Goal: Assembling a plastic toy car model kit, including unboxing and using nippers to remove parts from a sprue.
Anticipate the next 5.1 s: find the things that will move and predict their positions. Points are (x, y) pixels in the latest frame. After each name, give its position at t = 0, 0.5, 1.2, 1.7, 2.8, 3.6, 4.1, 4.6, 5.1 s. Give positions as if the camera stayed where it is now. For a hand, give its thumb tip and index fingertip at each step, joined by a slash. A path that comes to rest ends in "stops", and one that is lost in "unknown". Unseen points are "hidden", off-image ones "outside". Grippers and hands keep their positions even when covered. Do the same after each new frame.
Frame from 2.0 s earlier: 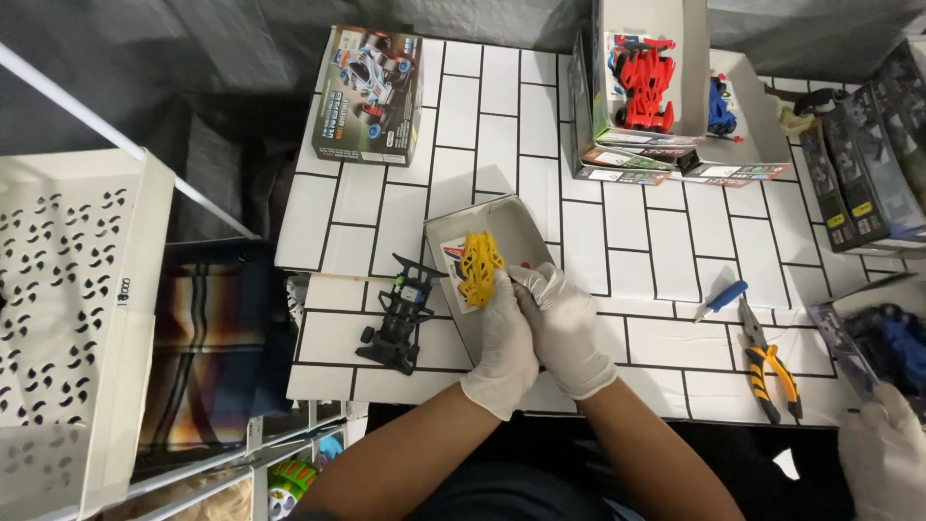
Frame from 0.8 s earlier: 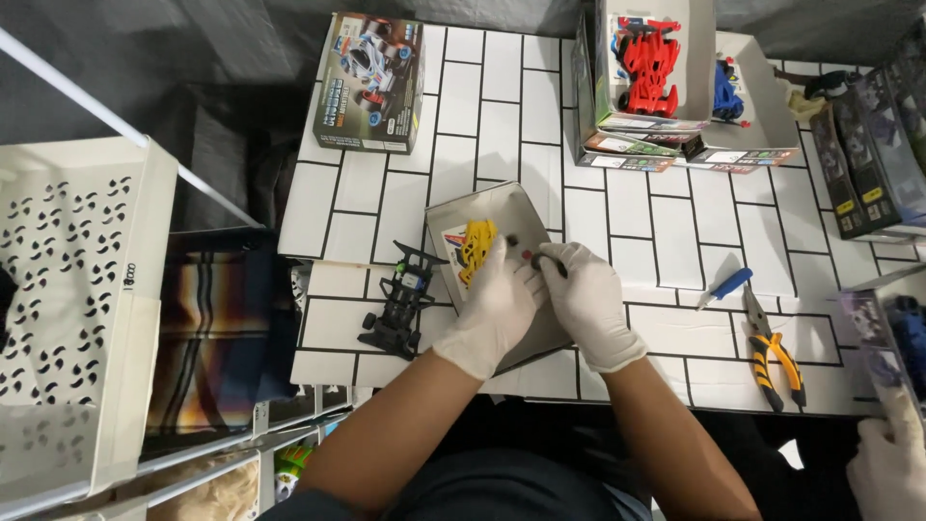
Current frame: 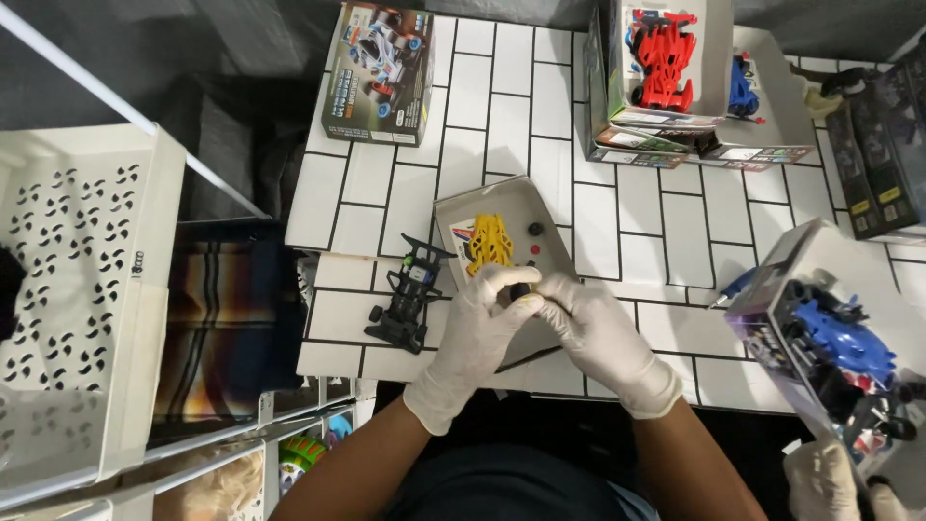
black toy car chassis: (408, 294) (408, 294) (408, 294) (408, 294) (408, 294) (417, 333) (451, 329) (471, 313) (477, 304)
black toy wheel: (518, 292) hidden hidden hidden (546, 293) hidden hidden hidden hidden
small toy motor: (418, 274) (418, 274) (418, 274) (418, 274) hidden (456, 300) (486, 304) hidden hidden
small green gear: (408, 260) (408, 260) (408, 260) (408, 260) hidden (443, 290) hidden hidden hidden
left hand: (542, 296)/(536, 272) (416, 219)/(436, 234) (553, 277)/(570, 270) (545, 265)/(565, 264) (460, 261)/(460, 234) (461, 320)/(462, 297) (488, 317)/(488, 294) (493, 291)/(493, 275) (490, 281)/(494, 263)
right hand: (528, 302)/(520, 298) (553, 290)/(552, 264) (522, 305)/(542, 277) (541, 288)/(543, 277) (554, 268)/(545, 245) (471, 290)/(464, 280) (497, 283)/(499, 279) (495, 291)/(497, 267) (491, 277)/(497, 260)

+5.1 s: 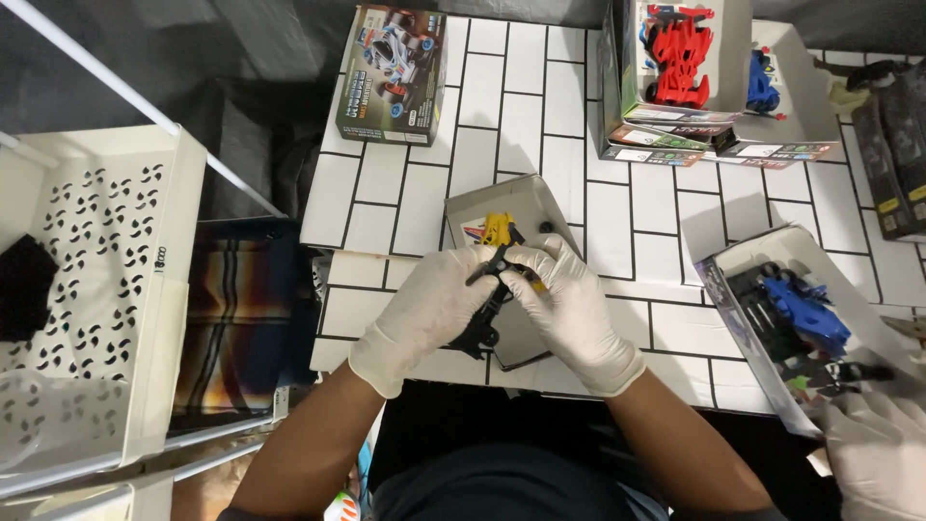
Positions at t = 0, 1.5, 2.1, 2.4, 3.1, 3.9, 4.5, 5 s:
black toy car chassis: (486, 301) (403, 297) stops
yellow and black pliers: (892, 343) (892, 343) (892, 343) (892, 343) (892, 343) outside outside outside
small toy motor: hidden (532, 293) (510, 274) (505, 266) (510, 258) (515, 264) (487, 273) (509, 262)
left hand: (500, 278)/(504, 260) (558, 302)/(555, 268) (534, 283)/(529, 263) (524, 273)/(521, 254) (528, 267)/(526, 250) (532, 271)/(534, 261) (506, 271)/(507, 261) (524, 265)/(526, 250)
right hand: (501, 275)/(507, 257) (543, 267)/(530, 268) (611, 272)/(591, 291) (602, 280)/(595, 304) (822, 210)/(861, 191) (925, 353)/outside (907, 326)/outside (917, 214)/(902, 169)

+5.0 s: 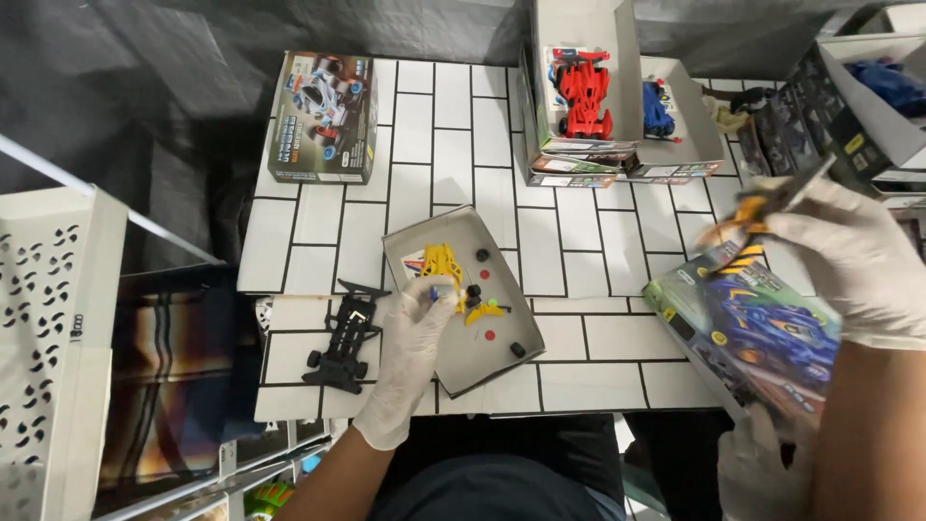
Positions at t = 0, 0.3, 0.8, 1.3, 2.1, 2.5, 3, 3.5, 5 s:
yellow and black pliers: (755, 214) (538, 256) (498, 232) (504, 213) (425, 268) (447, 281) (479, 280) (545, 290) (472, 369)
blue screwdriver: hidden (482, 341) (482, 341) (482, 341) (476, 346) (613, 287) (688, 286) stops
small toy motor: (438, 294) (453, 274) (444, 277) (428, 281) (378, 249) (401, 259) (436, 265) hidden (440, 327)
left hand: (455, 294)/(456, 280) (459, 260)/(463, 261) (451, 269)/(464, 271) (443, 281)/(445, 270) (388, 244)/(390, 235) (413, 254)/(412, 245) (449, 259)/(450, 250) (498, 281)/(502, 271) (450, 329)/(444, 314)
right hand: (774, 224)/(759, 187) (551, 274)/(550, 266) (531, 244)/(522, 236) (520, 231)/(521, 223) (488, 350)/(491, 333) (610, 287)/(615, 281) (620, 292)/(593, 297) (534, 283)/(539, 259) (464, 395)/(478, 345)

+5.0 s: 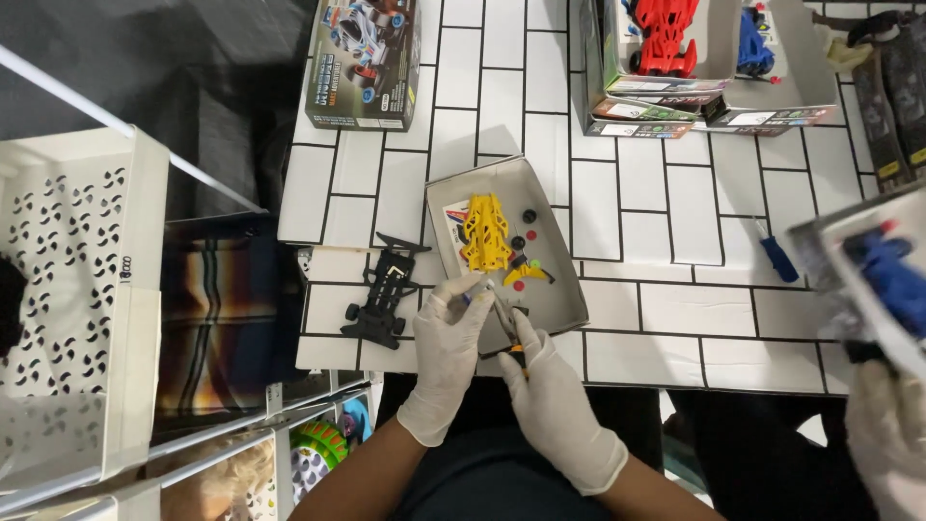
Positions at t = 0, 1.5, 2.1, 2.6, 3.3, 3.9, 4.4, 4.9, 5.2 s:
black toy car chassis: (385, 289) (385, 289) (385, 289) (385, 289) (385, 289) (388, 287) (458, 282) (495, 288) (492, 287)
yellow and black pliers: (512, 336) (517, 332) (517, 341) (592, 313) (670, 293) (709, 251) (709, 261) stops
small toy motor: (479, 289) (490, 291) (484, 288) (480, 285) (509, 290) (509, 290) (509, 290) hidden hidden
left hand: (490, 293)/(484, 276) (501, 300)/(495, 288) (495, 295)/(486, 282) (495, 288)/(492, 270) (433, 257)/(434, 236) (413, 289)/(376, 254) (482, 287)/(466, 240) (523, 292)/(505, 242) (516, 287)/(502, 232)
right hand: (501, 361)/(519, 311) (505, 353)/(516, 307) (503, 361)/(510, 308) (571, 352)/(571, 307) (653, 310)/(672, 270) (687, 264)/(727, 234) (524, 293)/(520, 272) (526, 266)/(527, 261) (513, 264)/(519, 259)

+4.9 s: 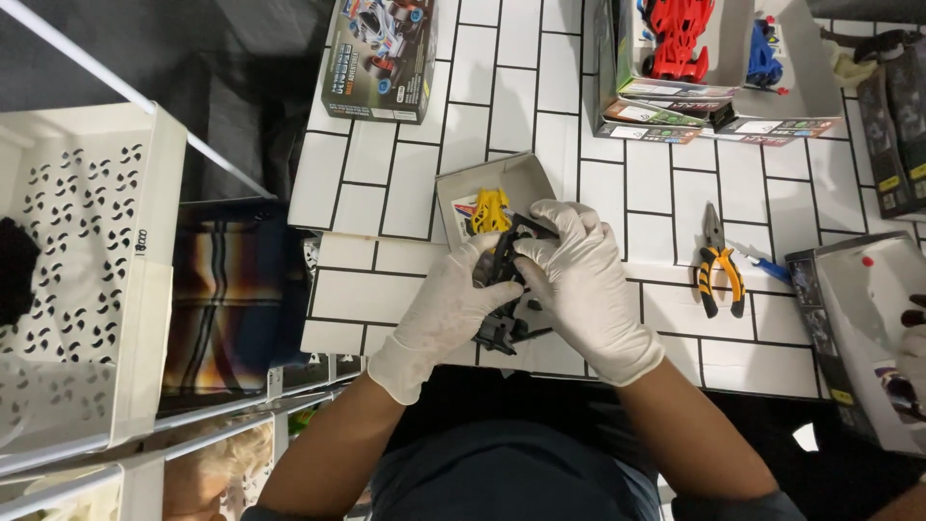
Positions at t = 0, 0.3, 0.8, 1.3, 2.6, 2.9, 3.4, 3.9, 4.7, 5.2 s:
black toy car chassis: (505, 278) (502, 276) (505, 270) (499, 265) (475, 268) (471, 268) (467, 268) (471, 261) (480, 265) (470, 280)
left hand: (532, 283)/(515, 235) (526, 278)/(513, 225) (517, 265)/(512, 244) (503, 255)/(503, 240) (484, 269)/(484, 244) (482, 263)/(480, 241) (481, 265)/(484, 243) (483, 260)/(475, 252) (481, 262)/(467, 280) (478, 270)/(458, 298)
right hand: (534, 260)/(535, 255) (522, 257)/(528, 252) (523, 257)/(529, 253) (517, 246)/(521, 250) (505, 268)/(505, 272) (504, 260)/(501, 263) (498, 257)/(498, 266) (498, 251)/(502, 256) (504, 245)/(505, 258) (501, 260)/(504, 264)

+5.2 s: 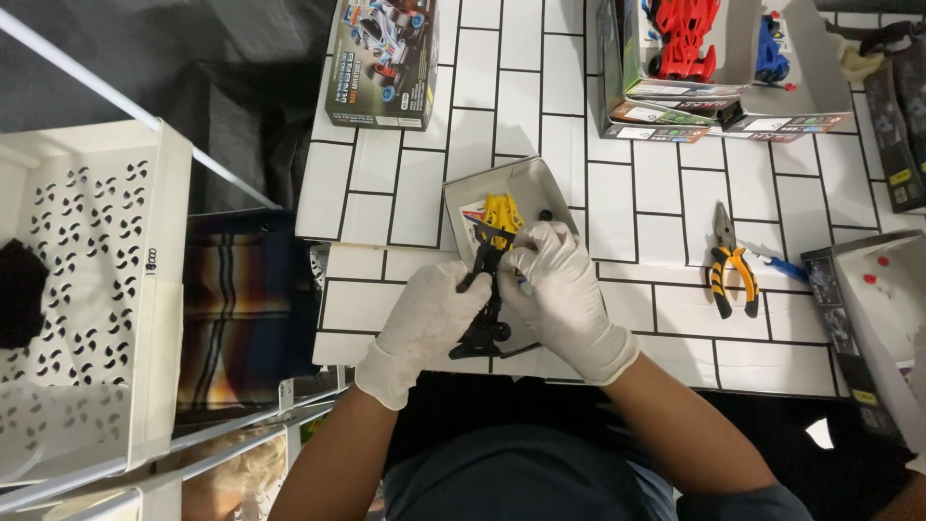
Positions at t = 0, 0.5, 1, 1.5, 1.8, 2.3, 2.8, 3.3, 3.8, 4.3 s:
black toy car chassis: (486, 289) (483, 289) (473, 278) (491, 250) (514, 302) (506, 300) (478, 290) (507, 305) (513, 308) (492, 282)
left hand: (491, 277)/(471, 306) (489, 275)/(475, 289) (481, 259)/(470, 252) (509, 276)/(479, 243) (461, 260)/(537, 262) (492, 268)/(518, 270) (488, 270)/(506, 253) (510, 282)/(533, 266) (522, 297)/(544, 315) (508, 249)/(512, 244)
right hand: (513, 266)/(516, 270) (507, 265)/(512, 269) (538, 246)/(535, 261) (532, 260)/(536, 230) (538, 274)/(534, 241) (503, 296)/(508, 284) (547, 279)/(548, 254) (514, 277)/(513, 264) (549, 257)/(532, 250) (520, 257)/(522, 253)

